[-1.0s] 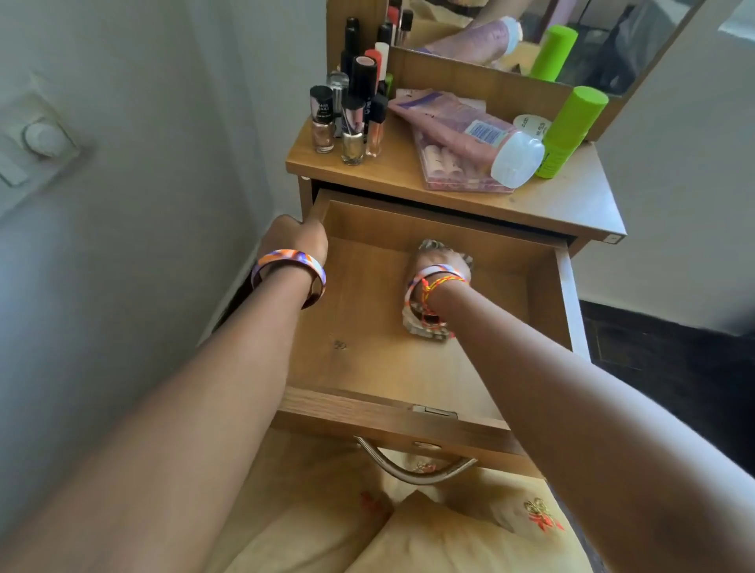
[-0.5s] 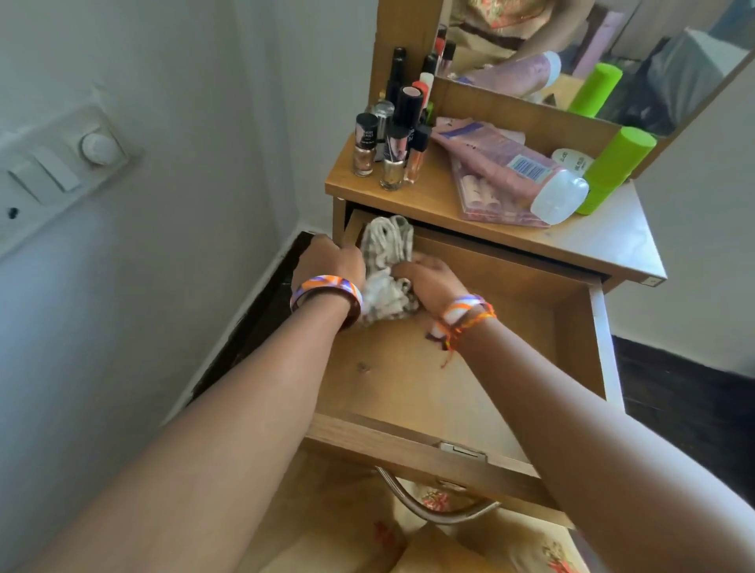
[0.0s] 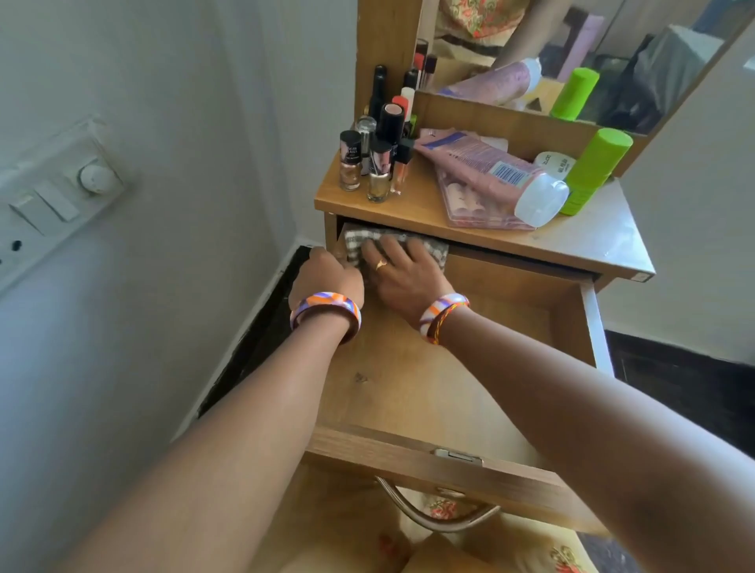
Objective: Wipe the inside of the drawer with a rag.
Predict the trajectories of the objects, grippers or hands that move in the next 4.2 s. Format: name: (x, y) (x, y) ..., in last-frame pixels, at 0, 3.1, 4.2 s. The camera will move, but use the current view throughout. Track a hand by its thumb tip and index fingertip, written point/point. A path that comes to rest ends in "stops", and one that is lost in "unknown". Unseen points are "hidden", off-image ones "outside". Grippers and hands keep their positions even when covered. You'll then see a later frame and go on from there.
checkered rag: (395, 246) (381, 373) (352, 387)
left hand: (334, 258)/(323, 261) (334, 255)/(333, 274) (321, 279)/(321, 293)
right hand: (395, 285)/(387, 277) (371, 362)/(360, 356) (375, 388)/(333, 379)

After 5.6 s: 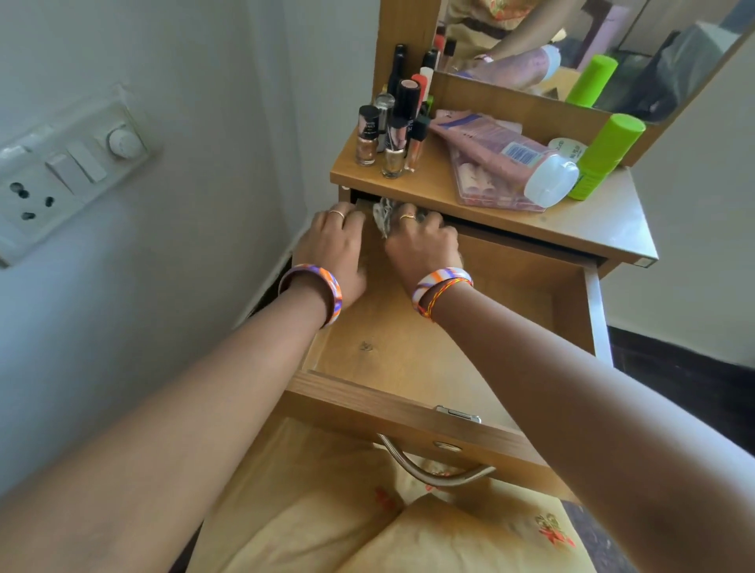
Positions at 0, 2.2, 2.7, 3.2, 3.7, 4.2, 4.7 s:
checkered rag: (385, 215) (374, 354) (399, 343) (354, 365) (500, 396) (571, 396) (650, 395)
left hand: (358, 258)/(359, 215) (353, 248)/(311, 270) (354, 260)/(318, 273) (346, 260)/(323, 259) (431, 255)/(436, 245) (469, 290)/(468, 292) (494, 304)/(499, 311)
right hand: (417, 261)/(419, 255) (338, 347)/(341, 336) (375, 320)/(371, 319) (360, 380)/(344, 348) (547, 392)/(573, 396) unknown

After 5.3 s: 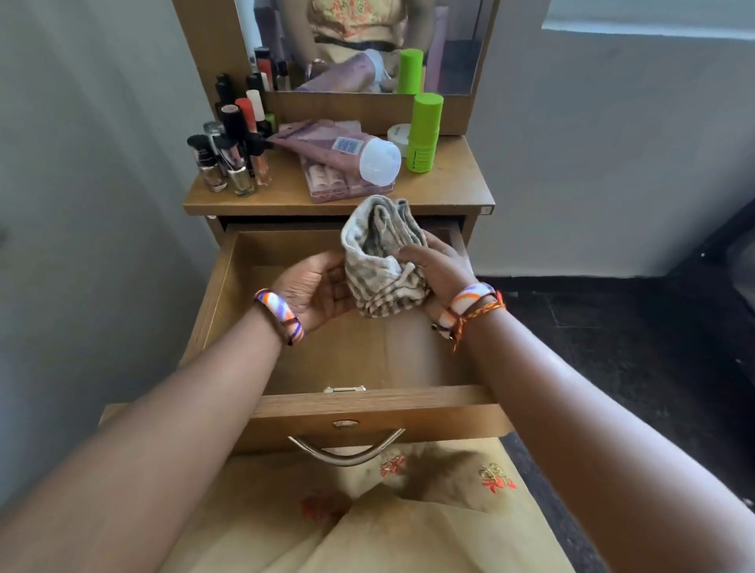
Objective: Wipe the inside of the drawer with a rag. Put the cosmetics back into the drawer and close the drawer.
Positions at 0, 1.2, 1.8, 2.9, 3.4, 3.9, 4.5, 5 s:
checkered rag: (383, 258) (366, 294) (379, 310) (464, 136) (460, 150) stops
left hand: (354, 258)/(369, 263) (376, 265)/(318, 256) (392, 313)/(370, 267) (470, 191)/(456, 166) (447, 150)/(447, 130) (221, 112)/(224, 94) (197, 152)/(199, 130) (180, 146)/(183, 129)
right hand: (387, 254)/(380, 236) (381, 291)/(392, 232) (380, 302)/(380, 278) (463, 154)/(486, 139) (459, 110)/(466, 91) (286, 115)/(266, 112) (238, 141)/(205, 125) (237, 151)/(223, 134)

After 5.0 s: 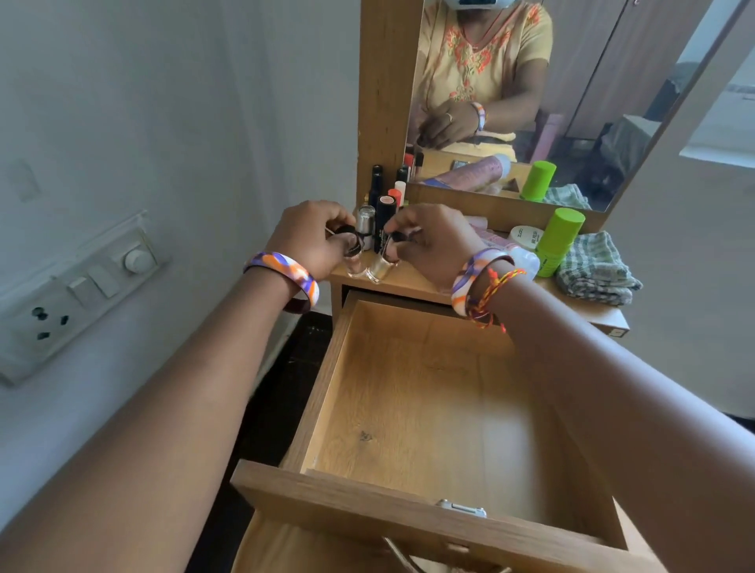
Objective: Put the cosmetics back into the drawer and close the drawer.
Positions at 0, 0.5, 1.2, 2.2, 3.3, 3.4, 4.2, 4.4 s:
pink nail polish with black cap: (353, 253) (376, 327) (364, 322) (366, 331) (368, 320) (368, 320) (366, 327) (363, 326)
gold nail polish with black cap: (383, 260) (408, 327) (384, 332) (379, 335) (380, 322) stops
left hand: (348, 231)/(351, 215) (384, 307)/(382, 301) (363, 316)/(361, 296) (356, 327)/(363, 304) (358, 316)/(357, 297) (358, 316)/(357, 298) (357, 325)/(357, 302) (360, 319)/(358, 305)
right hand: (394, 242)/(383, 225) (417, 306)/(412, 294) (394, 332)/(384, 319) (382, 346)/(388, 331) (378, 335)/(385, 334) (377, 336)/(385, 333) (389, 354)/(394, 342) (396, 371)/(406, 350)

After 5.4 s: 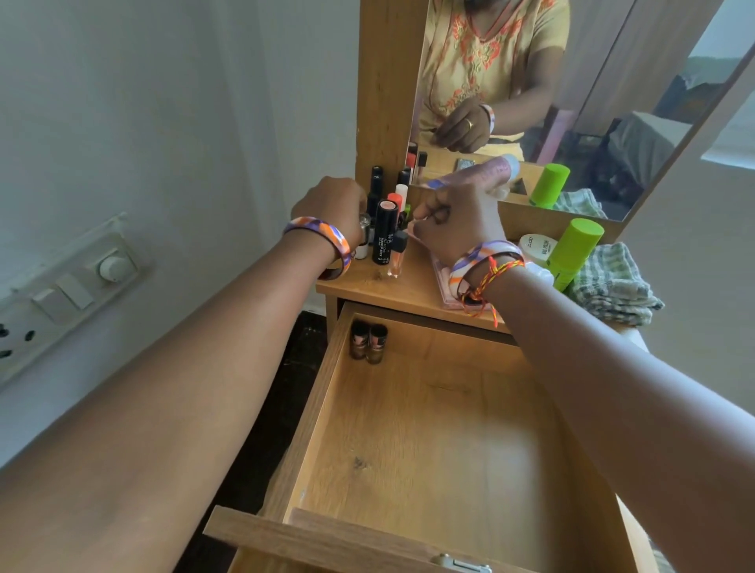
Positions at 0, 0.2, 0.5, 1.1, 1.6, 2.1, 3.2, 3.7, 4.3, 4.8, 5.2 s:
nail polish with silver cap: (362, 239) (355, 241) (357, 260) (370, 357) (357, 361) stops
black lipstick tube with pink top: (383, 233) (383, 233) (383, 233) (383, 233) (383, 233) (383, 233) (379, 234) (383, 250) (377, 357) stops
left hand: (359, 219)/(358, 204) (351, 221)/(349, 209) (356, 238)/(349, 229) (374, 356)/(383, 329) (354, 345)/(365, 332) (367, 328)/(375, 313) (361, 204)/(373, 177) (349, 207)/(353, 193) (347, 310)/(357, 301) (347, 302)/(353, 293) (353, 224)/(359, 207)
right hand: (417, 215)/(412, 212) (418, 211)/(411, 204) (425, 210)/(414, 201) (373, 371)/(373, 358) (362, 376)/(362, 359) (375, 368)/(369, 357) (376, 216)/(372, 196) (383, 232)/(392, 206) (381, 352)/(382, 327) (378, 354)/(378, 317) (381, 262)/(384, 250)

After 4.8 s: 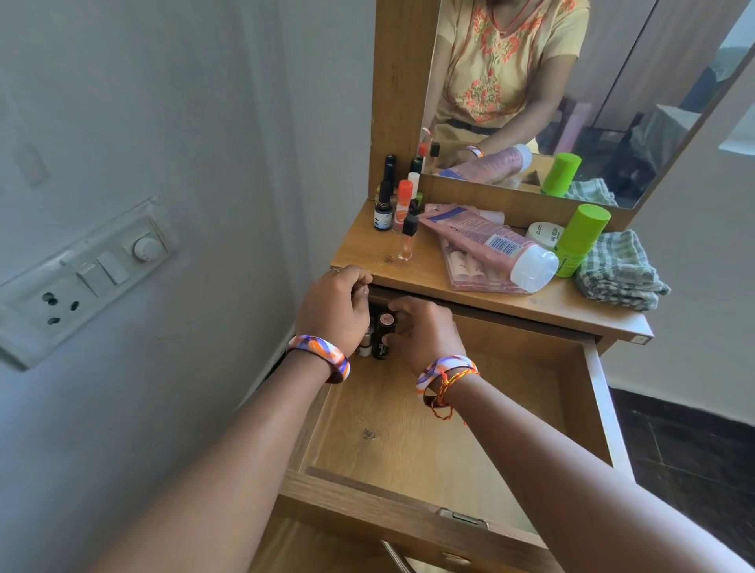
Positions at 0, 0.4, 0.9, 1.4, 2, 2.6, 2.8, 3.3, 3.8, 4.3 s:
square clear bottle with tall black cap: (389, 169) (389, 169) (389, 169) (391, 169) (391, 176) (385, 167) (373, 269) (363, 365) (361, 373) (358, 368)
dark nail polish with white cap: (413, 185) (413, 185) (413, 185) (413, 185) (417, 192) (435, 173) (420, 258) (386, 360) (383, 372) (383, 371)
left hand: (359, 282)/(365, 274) (366, 207)/(372, 191) (367, 158)/(374, 147) (396, 160)/(390, 156) (392, 149)/(387, 134) (401, 105)/(390, 83) (389, 209)/(392, 194) (363, 330)/(373, 318) (361, 338)/(370, 327) (386, 304)/(377, 291)
right hand: (388, 333)/(389, 299) (392, 242)/(395, 232) (434, 170)/(420, 149) (419, 181)/(413, 169) (427, 172)/(415, 167) (454, 128)/(444, 121) (432, 210)/(421, 198) (389, 340)/(388, 325) (386, 354)/(381, 335) (392, 325)/(388, 312)

